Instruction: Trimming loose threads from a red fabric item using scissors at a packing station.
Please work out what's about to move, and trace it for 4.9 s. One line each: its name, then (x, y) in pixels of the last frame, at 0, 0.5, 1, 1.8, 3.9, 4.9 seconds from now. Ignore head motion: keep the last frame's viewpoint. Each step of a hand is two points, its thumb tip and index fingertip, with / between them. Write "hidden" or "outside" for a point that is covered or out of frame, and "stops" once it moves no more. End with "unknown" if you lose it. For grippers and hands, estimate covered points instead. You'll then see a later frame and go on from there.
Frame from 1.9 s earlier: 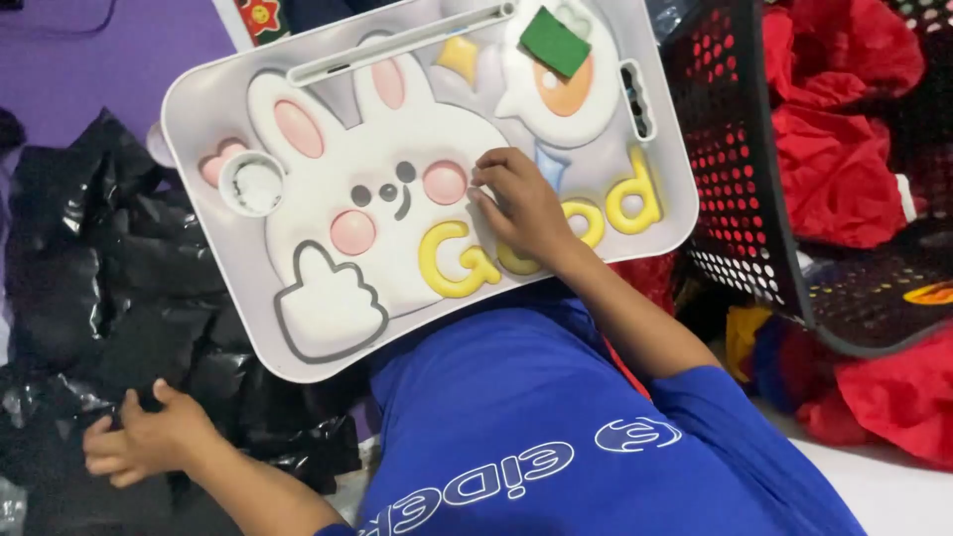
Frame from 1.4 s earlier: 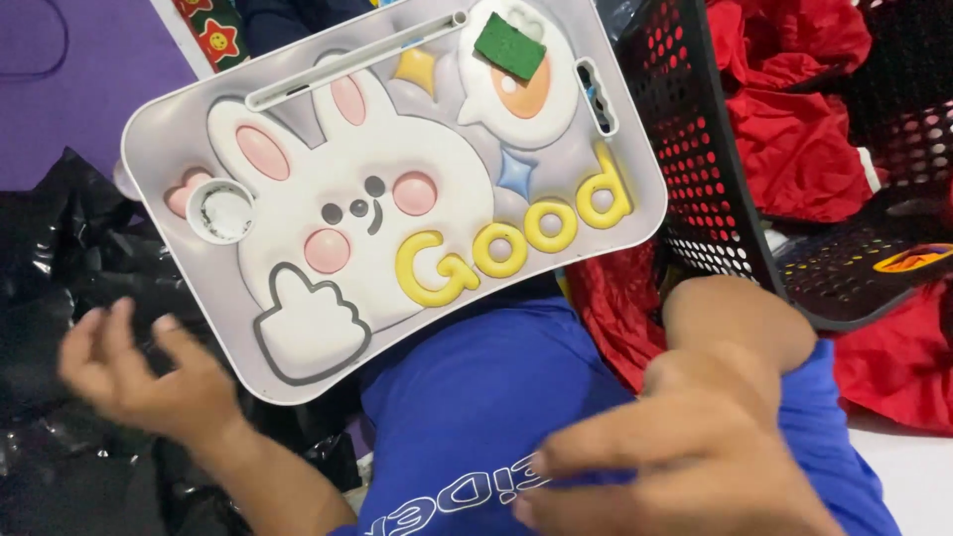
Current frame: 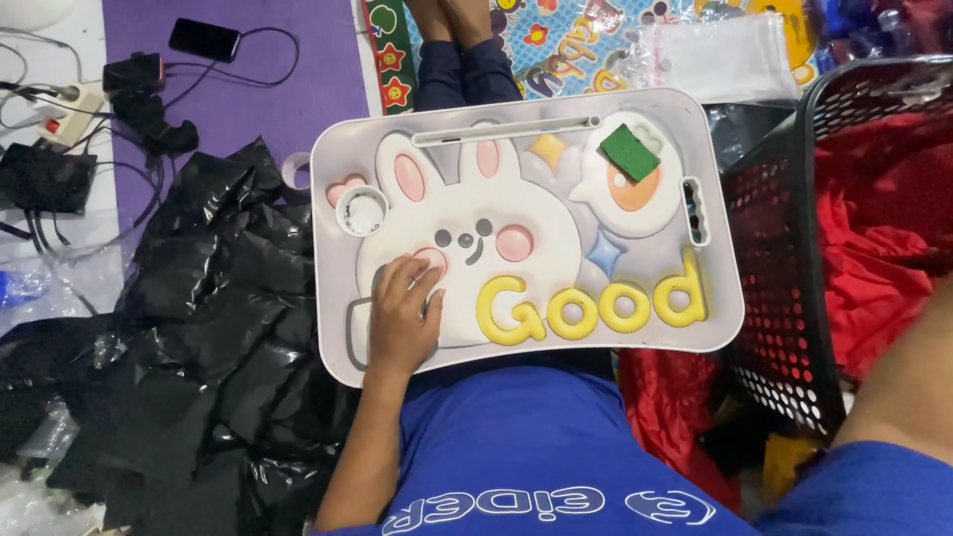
red fabric cover with black elastic trim: hidden (829, 75) (500, 238) (426, 243) (456, 104) (455, 212)
left hand: (441, 288)/(441, 269) (522, 279)/(474, 212) (397, 272)/(396, 237) (257, 225)/(251, 203) outside/(36, 82) (236, 243)/(229, 205)

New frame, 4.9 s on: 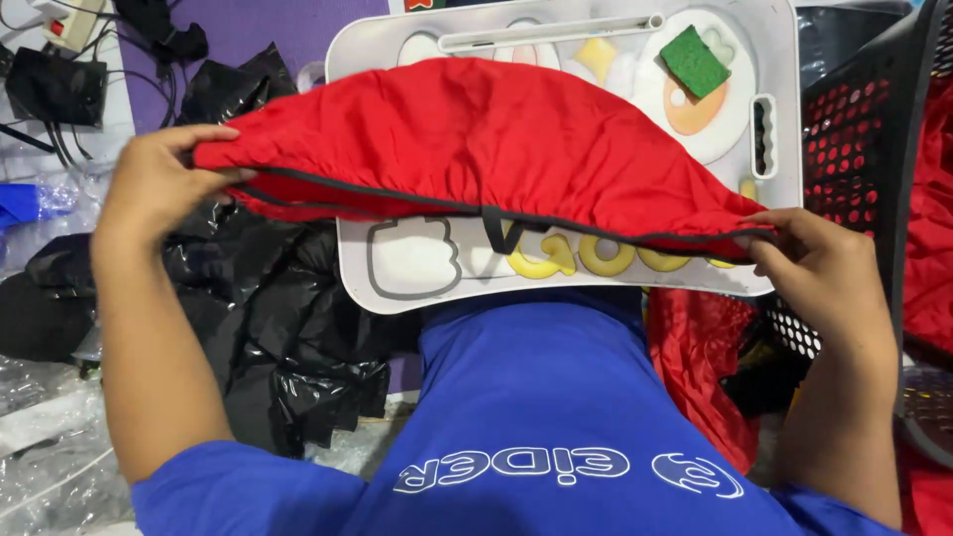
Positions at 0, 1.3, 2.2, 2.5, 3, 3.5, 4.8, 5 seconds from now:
red fabric cover with black elastic trim: (476, 146) (504, 123) (505, 102) (506, 102) (510, 100) (514, 102) (510, 118) (504, 116)
left hand: (241, 180)/(230, 137) (465, 148)/(466, 146) (496, 150)/(513, 124) (534, 146)/(521, 130) (527, 137)/(541, 127) (525, 134)/(529, 132) (552, 196)/(547, 171) (549, 203)/(544, 170)
right hand: (761, 248)/(757, 224) (745, 216)/(747, 200) (519, 207)/(526, 164) (523, 210)/(523, 168) (526, 207)/(535, 163) (526, 208)/(536, 164) (561, 233)/(551, 208) (638, 225)/(643, 216)

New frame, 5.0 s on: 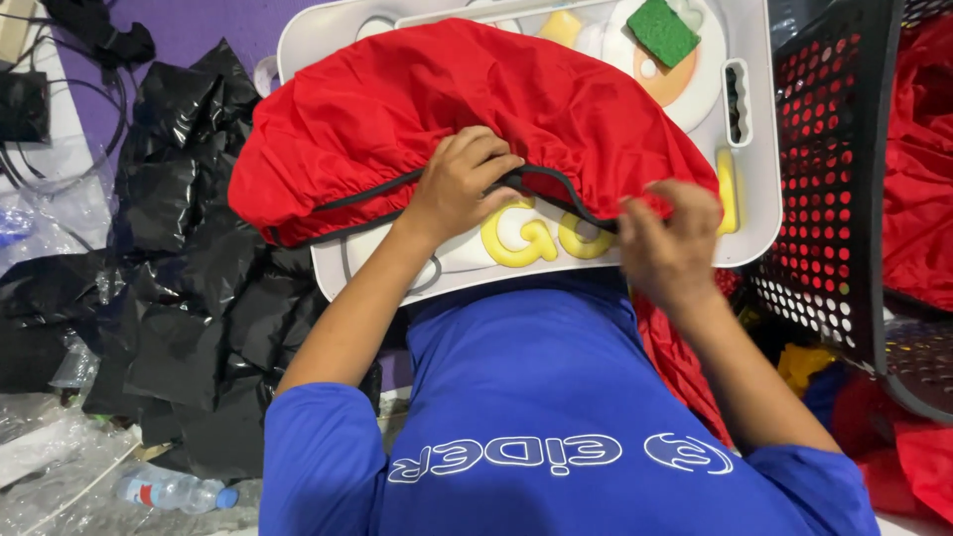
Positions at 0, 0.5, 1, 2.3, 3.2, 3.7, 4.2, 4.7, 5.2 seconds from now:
red fabric cover with black elastic trim: (474, 107) (480, 111) (430, 97) (462, 132) (468, 134) (468, 152) (461, 134) (437, 146) (434, 129)
left hand: (528, 194)/(520, 160) (502, 185)/(500, 149) (334, 51)/(343, 26) (450, 224)/(457, 201) (365, 234)/(364, 199) (402, 228)/(374, 201) (385, 209)/(385, 206) (427, 213)/(433, 197) (353, 198)/(361, 193)
right hand: (618, 211)/(623, 201) (695, 193)/(700, 187) (717, 131)/(737, 90) (593, 197)/(559, 194) (672, 190)/(621, 161) (697, 249)/(621, 175) (665, 215)/(650, 191) (642, 259)/(595, 251) (696, 198)/(653, 199)

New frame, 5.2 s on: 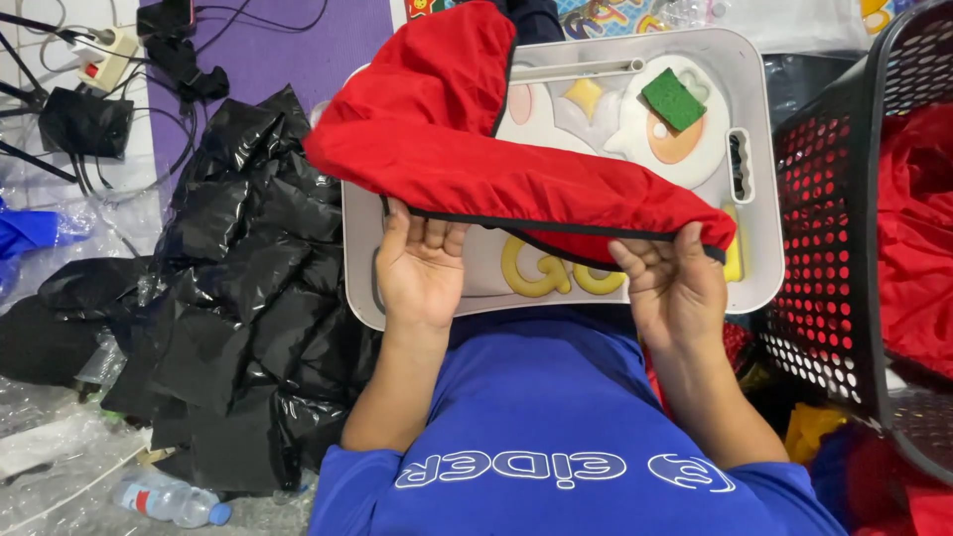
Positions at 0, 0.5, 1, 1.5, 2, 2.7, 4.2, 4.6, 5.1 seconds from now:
red fabric cover with black elastic trim: (474, 152) (476, 160) (476, 164) (477, 167) (469, 178) (466, 174) (468, 177) (483, 191) (475, 175)
left hand: (395, 206)/(402, 202) (414, 208)/(420, 221) (404, 205)/(412, 214) (404, 209)/(427, 204) (432, 208)/(446, 215) (447, 218)/(427, 196) (425, 225)/(456, 216) (504, 263)/(559, 253) (392, 242)/(404, 213)
right hand: (701, 230)/(662, 229) (717, 223)/(677, 217) (736, 208)/(695, 200) (739, 202)/(699, 201) (717, 202)/(678, 197) (645, 218)/(616, 224) (698, 207)/(643, 183) (613, 232)/(578, 245) (653, 191)/(614, 178)

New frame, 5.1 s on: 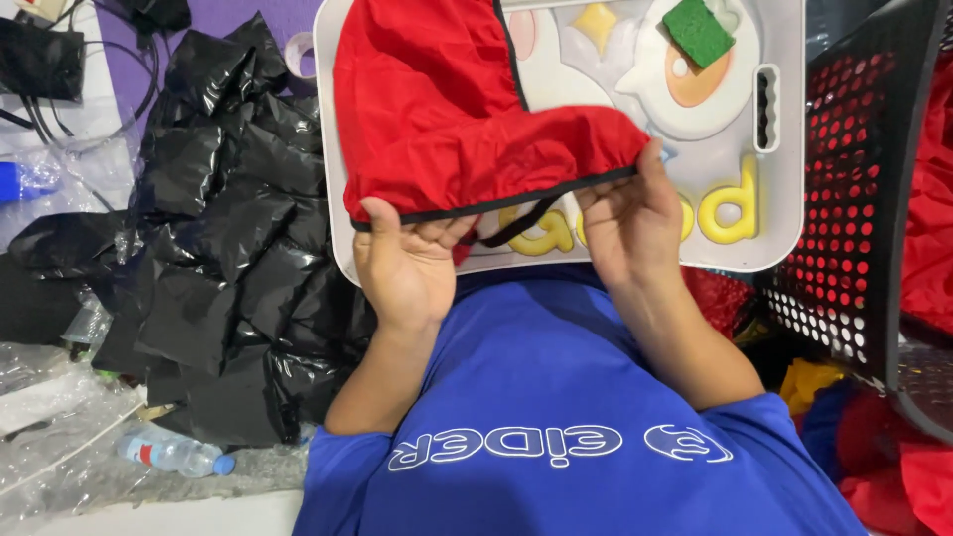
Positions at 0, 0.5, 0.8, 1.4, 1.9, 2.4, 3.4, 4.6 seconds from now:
red fabric cover with black elastic trim: (462, 131) (515, 131) (508, 134) (510, 137) (512, 133) (504, 143) (496, 141) (472, 144)
left hand: (372, 211)/(383, 177) (315, 200)/(361, 176) (294, 197)/(331, 168) (310, 195)/(346, 168) (482, 219)/(500, 225) (376, 209)/(409, 186) (426, 209)/(448, 182) (443, 178)/(492, 185)
right hand: (665, 144)/(620, 130) (726, 139)/(670, 124) (728, 141)/(674, 133) (712, 147)/(662, 139) (553, 194)/(549, 230) (584, 178)/(548, 187) (554, 181)/(536, 217) (538, 192)/(528, 178)

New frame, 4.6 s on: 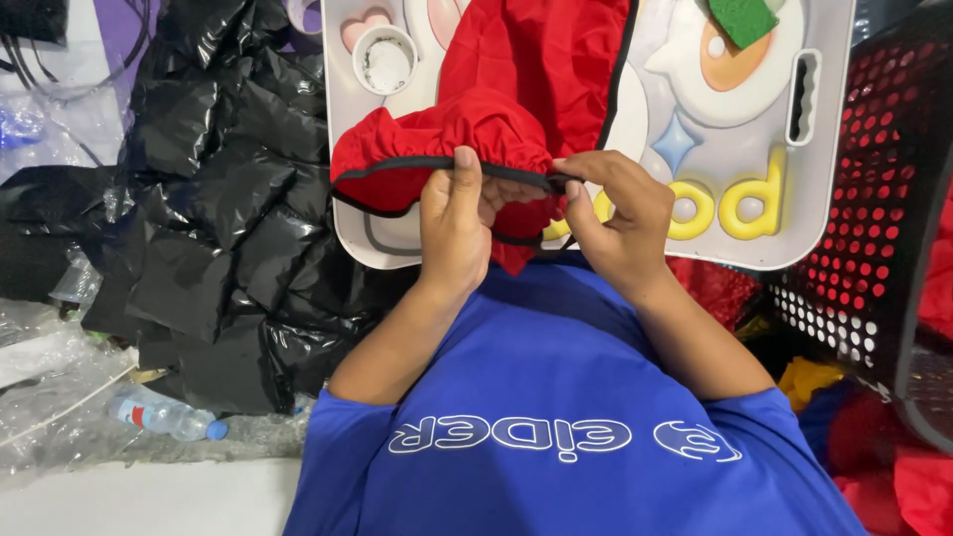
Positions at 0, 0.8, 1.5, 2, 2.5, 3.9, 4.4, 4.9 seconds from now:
red fabric cover with black elastic trim: (499, 119) (510, 117) (538, 104) (531, 107) (522, 107) (532, 86) (525, 88) (526, 80)
left hand: (465, 154)/(516, 165) (546, 197)/(518, 158) (542, 197)/(532, 153) (542, 195)/(547, 166) (531, 195)/(540, 173) (508, 148)/(497, 126) (532, 151)/(520, 118) (552, 144)/(543, 89)
right hand: (566, 176)/(556, 160) (568, 169)/(559, 155) (571, 175)/(551, 170) (563, 174)/(544, 170) (565, 170)/(538, 161) (848, 195)/(825, 170) (830, 193)/(818, 178) (793, 218)/(784, 206)

